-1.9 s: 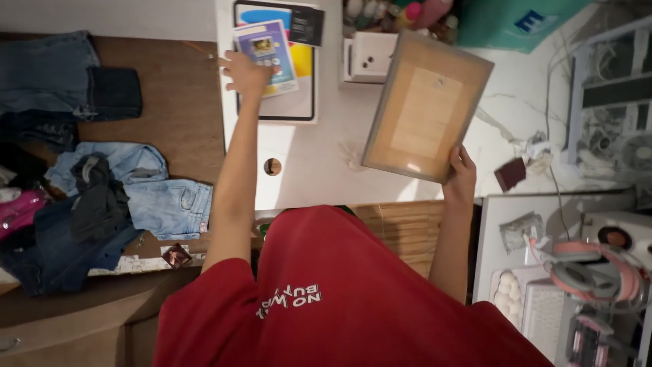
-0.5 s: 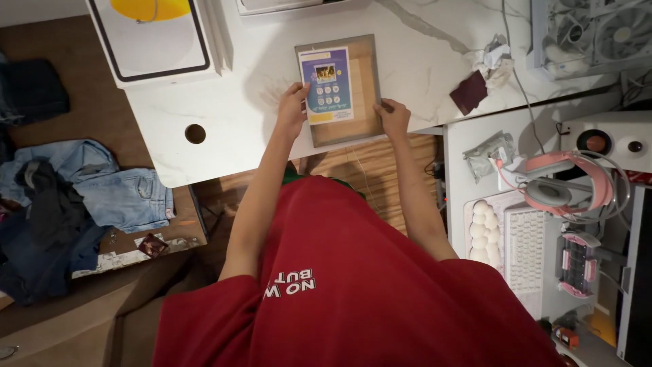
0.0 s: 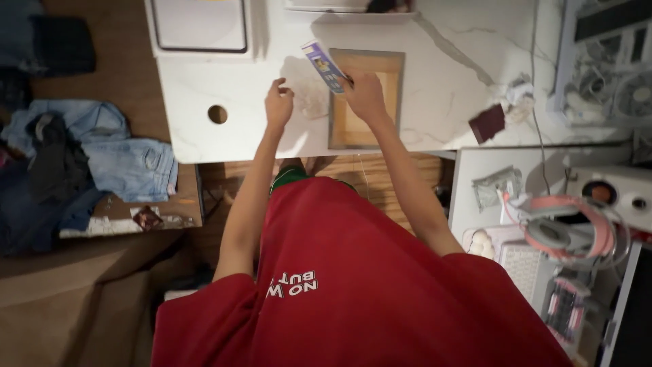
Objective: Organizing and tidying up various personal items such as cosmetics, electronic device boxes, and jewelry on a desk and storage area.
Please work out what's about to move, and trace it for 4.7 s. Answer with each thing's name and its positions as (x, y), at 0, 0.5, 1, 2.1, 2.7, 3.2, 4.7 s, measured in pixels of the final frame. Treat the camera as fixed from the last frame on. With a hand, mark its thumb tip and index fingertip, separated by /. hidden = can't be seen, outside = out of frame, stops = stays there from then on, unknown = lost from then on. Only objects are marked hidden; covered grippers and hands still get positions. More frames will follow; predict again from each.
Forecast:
purple and teal leaflets: (326, 67) (219, 84) (145, 101) (215, 94) (236, 98) (233, 102) (220, 95)
crumpled white tissue: (311, 102) (311, 102) (297, 85) (232, 86) (247, 58) (260, 59) (294, 48)
left hand: (291, 92)/(288, 81) (240, 82)/(244, 78) (188, 106)/(190, 78) (221, 90)/(244, 76) (241, 80)/(263, 70) (246, 78)/(268, 72) (237, 69)/(266, 67)
right hand: (338, 81)/(340, 74) (297, 65)/(298, 35) (308, 84)/(304, 75) (248, 91)/(234, 73) (266, 103)/(252, 77) (265, 91)/(259, 62) (283, 86)/(270, 53)

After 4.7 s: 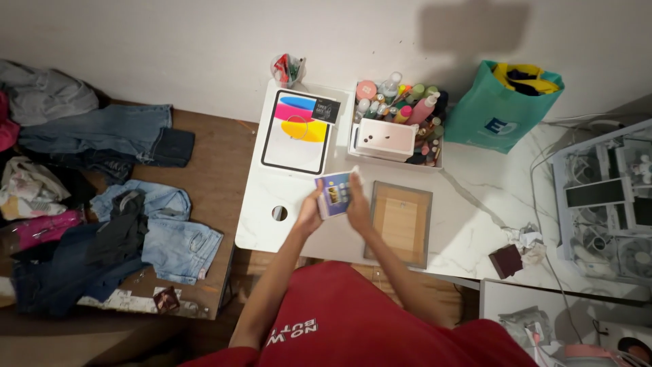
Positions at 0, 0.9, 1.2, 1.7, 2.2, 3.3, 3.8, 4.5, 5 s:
purple and teal leaflets: (336, 194) (338, 188) (340, 180) (316, 181) (390, 202) (393, 212) stops
crumpled white tissue: (357, 174) (359, 162) (352, 164) (344, 193) (338, 214) stops
small black printed card: (326, 109) (326, 109) (326, 109) (326, 109) (326, 109) (320, 110) (355, 122) (397, 203) (396, 200)
left hand: (318, 182)/(336, 184) (321, 180)/(337, 183) (314, 175)/(330, 174) (303, 177)/(308, 176) (374, 194)/(370, 189) (274, 159)/(276, 154) (290, 156)/(293, 151) (352, 211)/(354, 207) (375, 215)/(371, 209)
right hand: (349, 198)/(346, 176) (353, 191)/(355, 166) (340, 192)/(336, 169) (342, 209)/(340, 202) (399, 215)/(400, 209) (322, 114)/(342, 107) (366, 133)/(369, 129) (399, 207)/(403, 207) (400, 206)/(405, 206)

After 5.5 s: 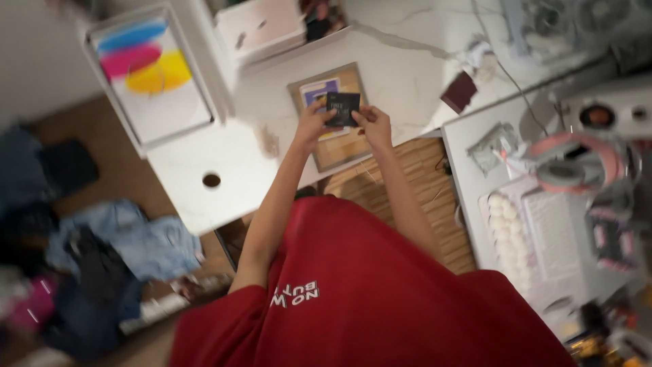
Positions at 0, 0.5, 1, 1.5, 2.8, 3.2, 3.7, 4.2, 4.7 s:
small black printed card: (342, 109) (433, 166) (477, 277) (496, 351) outside outside outside hidden hidden
left hand: (335, 111)/(336, 104) (430, 163)/(432, 159) (483, 274)/(482, 273) (502, 346)/(498, 343) outside outside outside outside outside
right hand: (356, 114)/(359, 111) (439, 179)/(440, 178) (474, 289)/(471, 287) (492, 360)/(487, 357) outside outside outside outside outside

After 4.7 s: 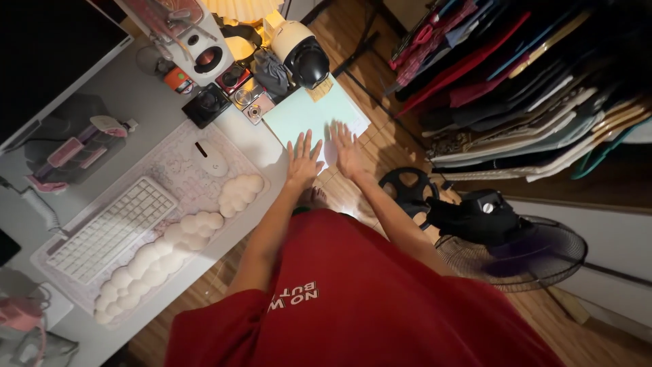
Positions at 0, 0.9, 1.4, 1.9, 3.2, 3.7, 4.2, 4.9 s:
left hand: (323, 161)/(322, 139) (194, 261)/(158, 259) outside outside outside outside outside outside
right hand: (345, 154)/(334, 126) (212, 212)/(180, 206) outside outside outside outside outside outside

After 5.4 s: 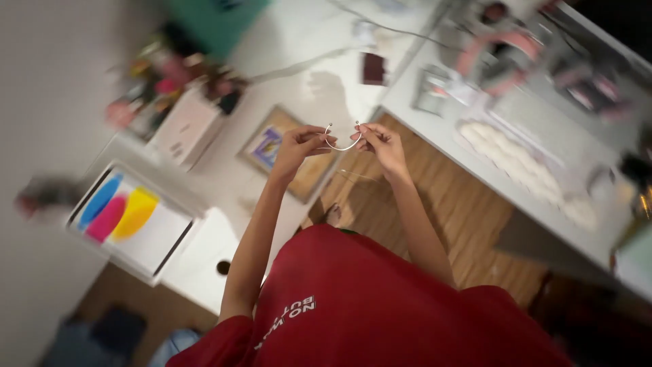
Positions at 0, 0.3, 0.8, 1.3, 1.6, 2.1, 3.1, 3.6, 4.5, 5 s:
silver open bangle: (343, 143) (437, 151) (528, 205) (571, 275) (600, 321) outside outside outside outside outside
left hand: (322, 137)/(327, 133) (437, 133)/(441, 132) (558, 183)/(556, 188) (621, 266)/(612, 271) outside/(643, 323) outside outside outside outside outside
right hand: (364, 128)/(357, 129) (472, 147)/(463, 144) (566, 221)/(559, 215) (607, 302)/(600, 295) (638, 351)/(630, 344) outside outside outside (560, 358)/outside (548, 322)/(535, 344)

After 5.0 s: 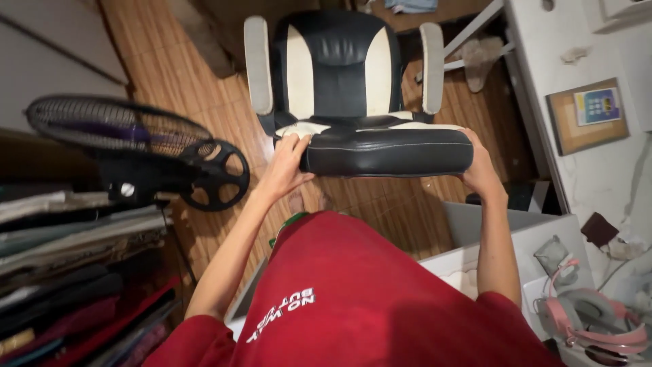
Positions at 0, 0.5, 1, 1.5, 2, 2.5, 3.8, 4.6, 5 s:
silver open bangle: (293, 133) (342, 142) (307, 125) (85, 74) outside outside outside outside outside
black and cream office chair: (357, 112) (377, 114) (353, 114) (265, 107) (265, 107) hidden hidden hidden hidden
left hand: (312, 175)/(310, 134) (360, 182)/(358, 142) (315, 143)/(309, 124) (63, 82)/(81, 70) outside outside outside outside outside
right hand: (443, 163)/(451, 132) (490, 143)/(485, 113) (507, 25)/outside (144, 58)/(124, 40) outside/(3, 48) outside outside outside outside

